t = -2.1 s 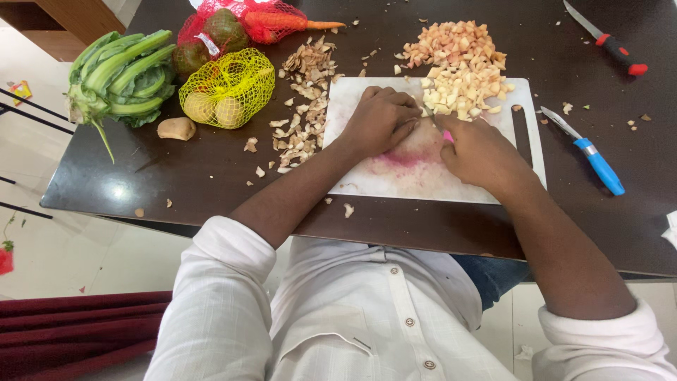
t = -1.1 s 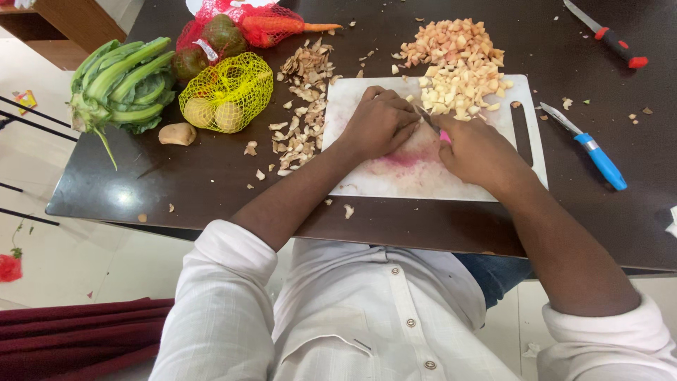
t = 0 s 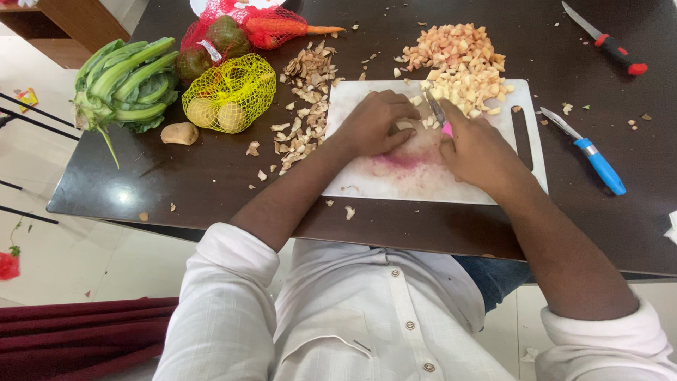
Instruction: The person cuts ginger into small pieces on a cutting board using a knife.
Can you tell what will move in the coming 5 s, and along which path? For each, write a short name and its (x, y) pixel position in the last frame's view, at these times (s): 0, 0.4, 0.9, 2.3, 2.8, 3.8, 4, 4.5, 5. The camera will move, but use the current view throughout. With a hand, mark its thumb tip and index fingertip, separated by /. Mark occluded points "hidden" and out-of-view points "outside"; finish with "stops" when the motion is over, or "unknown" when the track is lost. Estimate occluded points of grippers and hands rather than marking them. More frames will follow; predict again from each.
pink-handled knife: (444, 123) (429, 138) (424, 140) (436, 139) (435, 139) (439, 138) (440, 133) (443, 139) (437, 139)
small peeled ginger slice: (405, 125) (398, 126) (403, 127) (421, 124) (418, 123) (417, 125) (423, 131) (428, 131) hidden
left hand: (410, 134)/(414, 120) (397, 137)/(402, 124) (401, 130)/(403, 120) (420, 132)/(425, 115) (415, 128)/(413, 123) (416, 128)/(416, 123) (419, 132)/(418, 126) (425, 135)/(427, 131) (424, 137)/(428, 130)
right hand: (443, 140)/(445, 98) (435, 155)/(422, 118) (430, 159)/(415, 123) (445, 156)/(434, 135) (440, 154)/(427, 118) (452, 155)/(441, 128) (448, 151)/(441, 118) (450, 157)/(440, 130) (459, 169)/(444, 132)

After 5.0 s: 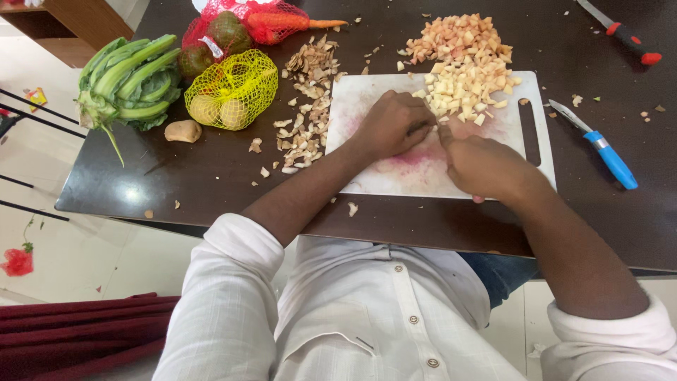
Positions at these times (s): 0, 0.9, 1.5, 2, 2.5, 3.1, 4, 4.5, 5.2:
pink-handled knife: (441, 132) (451, 118) (424, 125) (441, 107) (419, 137) (418, 140) (434, 127) (425, 139) (426, 141)
peeled ginger chunk: hidden (380, 120) (389, 116) (390, 121) (403, 120) (403, 117) (411, 120) stops
left hand: (427, 130)/(432, 123) (383, 108)/(383, 98) (388, 132)/(386, 112) (383, 140)/(393, 116) (401, 136)/(394, 119) (399, 128)/(394, 113) (410, 126)/(408, 117) stops
right hand: (464, 163)/(448, 125) (457, 139)/(452, 102) (433, 143)/(422, 113) (450, 127)/(448, 92) (425, 152)/(412, 119) (428, 152)/(412, 122) (438, 146)/(425, 99) (433, 157)/(421, 125) (437, 157)/(424, 128)

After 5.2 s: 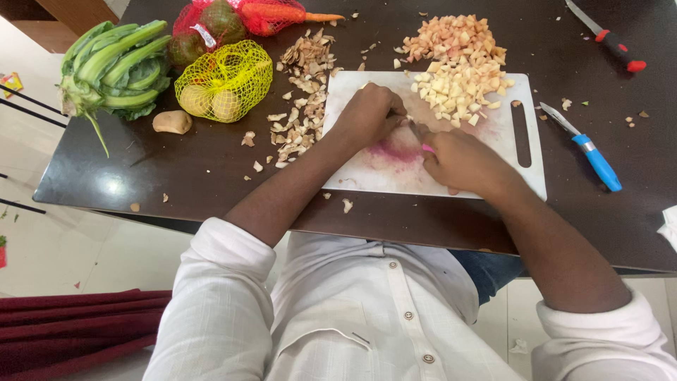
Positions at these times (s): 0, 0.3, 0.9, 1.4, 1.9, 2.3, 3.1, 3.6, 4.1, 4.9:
pink-handled knife: (422, 142) (446, 132) (428, 143) (427, 134) (426, 126) (434, 130) (420, 133) (430, 135) (428, 135) (436, 122)
left hand: (404, 123)/(403, 118) (405, 121)/(404, 117) (407, 123)/(401, 117) (403, 120)/(402, 115) (402, 120)/(401, 116) (403, 121)/(402, 117) (404, 121)/(402, 116) (405, 119)/(401, 113) (402, 120)/(402, 114) (400, 103)/(405, 97)
right hand: (433, 158)/(420, 128) (451, 151)/(435, 117) (441, 158)/(436, 143) (435, 153)/(425, 132) (433, 147)/(426, 111) (444, 150)/(434, 122) (435, 155)/(421, 126) (438, 152)/(426, 123) (436, 152)/(425, 120) (448, 143)/(433, 106)

